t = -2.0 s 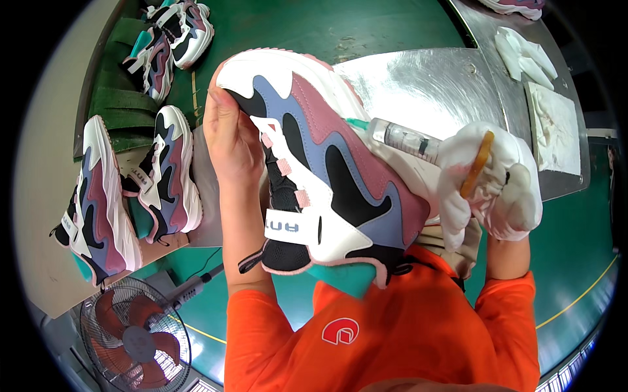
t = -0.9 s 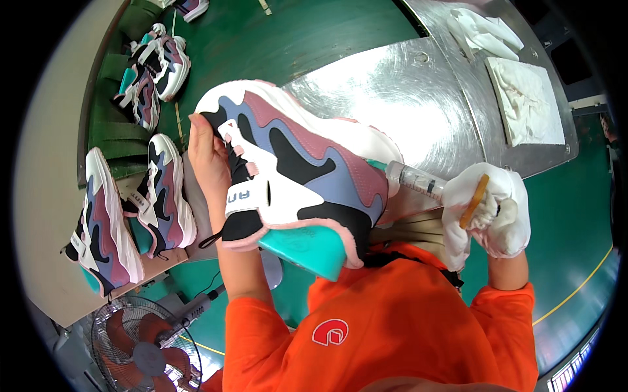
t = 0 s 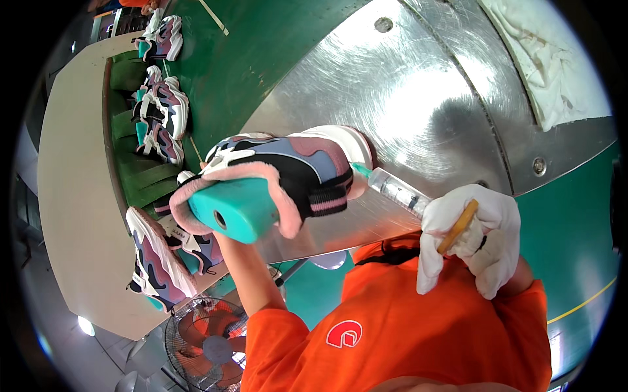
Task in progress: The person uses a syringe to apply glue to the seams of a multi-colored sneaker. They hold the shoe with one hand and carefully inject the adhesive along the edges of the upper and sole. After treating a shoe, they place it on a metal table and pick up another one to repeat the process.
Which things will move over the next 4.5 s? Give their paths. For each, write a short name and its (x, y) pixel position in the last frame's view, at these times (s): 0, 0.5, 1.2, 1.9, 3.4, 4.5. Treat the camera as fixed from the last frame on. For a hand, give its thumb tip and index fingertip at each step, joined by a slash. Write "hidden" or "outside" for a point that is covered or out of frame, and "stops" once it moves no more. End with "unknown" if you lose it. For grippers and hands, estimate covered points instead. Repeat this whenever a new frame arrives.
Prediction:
glue syringe with green tip: (399, 192) (392, 190) (387, 191) (385, 202) (460, 169) outside
multi-colored sneaker on teal last: (275, 181) (284, 196) (302, 201) (310, 204) (305, 187) (272, 182)
left hand: (199, 182)/(202, 165) (236, 232)/(249, 215) (266, 264)/(284, 247) (294, 280)/(314, 262) (265, 244)/(249, 230) (258, 241)/(221, 198)
right hand: (462, 306)/(421, 222) (442, 316)/(412, 223) (425, 312)/(401, 227) (405, 290)/(394, 229) (444, 278)/(459, 195) (349, 101)/outside

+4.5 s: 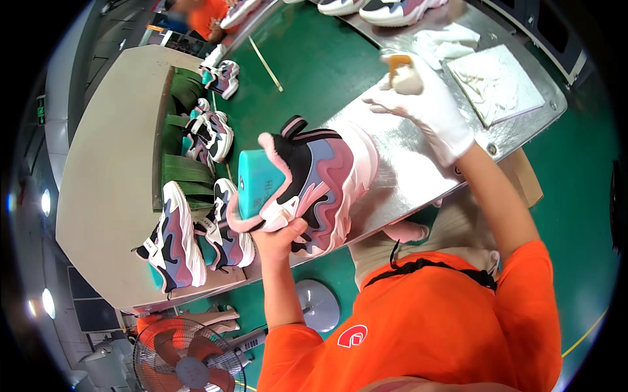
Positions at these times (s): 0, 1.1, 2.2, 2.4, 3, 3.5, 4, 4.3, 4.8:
glue syringe with green tip: (394, 61) (457, 32) (399, 136) (394, 138) (392, 145) (408, 91) (332, 32) (447, 61) (485, 100)
multi-colored sneaker on teal last: (306, 191) (304, 173) (332, 185) (331, 186) (328, 188) (329, 190) (323, 179) (284, 144) (245, 114)
left hand: (295, 219)/(268, 188) (307, 202)/(269, 189) (327, 202)/(290, 174) (327, 205)/(292, 177) (322, 207)/(291, 179) (318, 214)/(288, 188) (323, 204)/(271, 184) (268, 142)/(259, 133) (241, 93)/(208, 89)
right hand: (379, 99)/(382, 66) (435, 84)/(447, 39) (450, 225)/(417, 145) (440, 227)/(409, 153) (437, 234)/(408, 169) (427, 194)/(416, 117) (325, 56)/(330, 35) (435, 97)/(447, 64) (463, 150)/(479, 107)

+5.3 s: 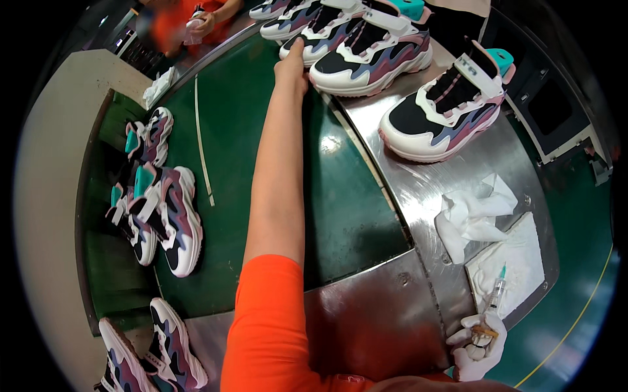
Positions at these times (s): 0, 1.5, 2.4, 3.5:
glue syringe with green tip: (496, 297) (495, 321) outside (331, 390)
multi-colored sneaker on teal last: (322, 32) outside (306, 376) (315, 377)
left hand: (299, 39)/(304, 50) outside outside outside
right hand: (459, 350)/(490, 312) (467, 342)/(484, 315) outside outside/(370, 378)

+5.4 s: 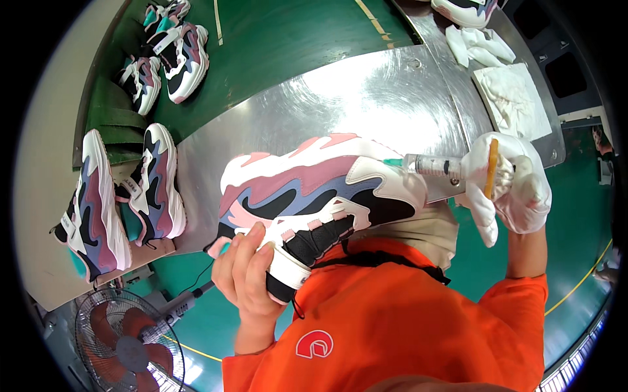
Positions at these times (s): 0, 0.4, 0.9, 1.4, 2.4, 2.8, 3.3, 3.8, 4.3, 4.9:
glue syringe with green tip: (434, 167) (458, 172) (466, 186) (471, 201) (413, 189) (410, 189) (437, 179) (515, 154) (459, 72) (307, 46)
multi-colored sneaker on teal last: (314, 206) (322, 211) (325, 206) (322, 205) (319, 156) (338, 153) (301, 163) (327, 212) (315, 194) (260, 150)
left hand: (283, 252)/(267, 245) (311, 253)/(281, 256) (321, 254)/(288, 255) (320, 251)/(283, 252) (275, 205)/(244, 150) (278, 245)/(266, 118) (397, 144)/(387, 132) (267, 136)/(257, 28) (284, 101)/(287, 6) (185, 88)/(207, 37)
right hand: (534, 186)/(466, 166) (540, 201)/(475, 178) (542, 236)/(500, 226) (539, 264)/(472, 206) (397, 279)/(407, 232) (393, 273)/(401, 229) (416, 260)/(432, 213) (573, 222)/(522, 161) unknown

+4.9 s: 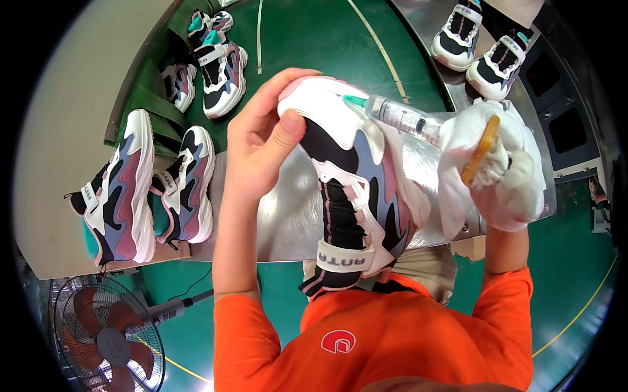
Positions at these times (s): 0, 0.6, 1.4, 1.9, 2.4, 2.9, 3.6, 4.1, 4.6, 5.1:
glue syringe with green tip: (407, 120) (380, 144) (419, 196) (436, 203) (445, 199) (439, 192) (429, 197) (431, 194) (434, 199) (432, 205)
multi-colored sneaker on teal last: (355, 181) (331, 187) (332, 197) (330, 197) (306, 199) (274, 186) (282, 211) (285, 205) (290, 213) (323, 223)
left hand: (304, 114)/(311, 72) (261, 120)/(276, 97) (261, 119)/(273, 102) (255, 119)/(272, 114) (260, 118)/(281, 133) (240, 149)/(246, 146) (258, 246)/(268, 243) (269, 247)/(281, 244) (288, 273)/(299, 269) (336, 305)/(333, 297)
right hand: (470, 157)/(427, 122) (455, 177)/(412, 163) (476, 218)/(451, 214) (489, 242)/(459, 214) (486, 240)/(465, 214) (467, 245)/(452, 207) (444, 258)/(442, 215) (441, 256)/(436, 211) (439, 251)/(431, 218) (451, 250)/(427, 222)

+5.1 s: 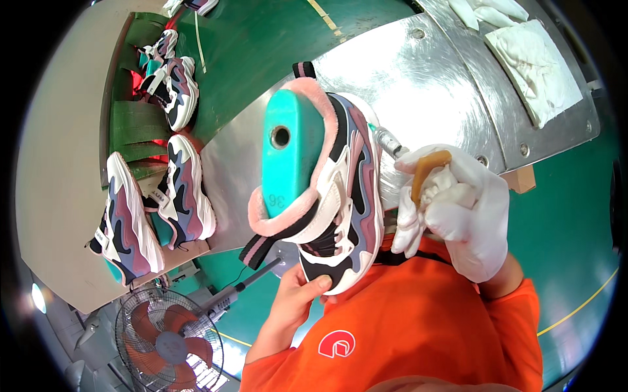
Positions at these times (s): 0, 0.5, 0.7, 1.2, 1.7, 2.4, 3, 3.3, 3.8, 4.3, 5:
glue syringe with green tip: (391, 144) (387, 150) (386, 151) (417, 136) (517, 89) (524, 88) (514, 79) (520, 77) (441, 138) (253, 179) (272, 169)
multi-colored sneaker on teal last: (324, 184) (353, 171) (355, 169) (321, 147) (292, 141) (224, 19) (208, 27) (208, 27) (208, 27) hidden hidden
multi-colored sneaker on teal last: outside outside outside outside outside outside (315, 57) (341, 143) (298, 190) (296, 200) (295, 197)
left hand: (328, 279)/(333, 268) (351, 286)/(361, 267) (349, 279)/(362, 258) (268, 247)/(284, 233) (259, 159)/(249, 131) outside (326, 54)/(282, 43) (296, 214)/(268, 166) (293, 246)/(280, 228) (306, 260)/(307, 247) (300, 263)/(301, 248)
right hand: (429, 210)/(397, 168) (423, 220)/(403, 173) (434, 219)/(406, 171) (455, 245)/(441, 155) (477, 141)/(501, 95) (476, 135)/(506, 100) (463, 123)/(489, 88) (477, 121)/(502, 80) (561, 196)/(484, 144) (279, 196)/(274, 174) (268, 180)/(301, 152)

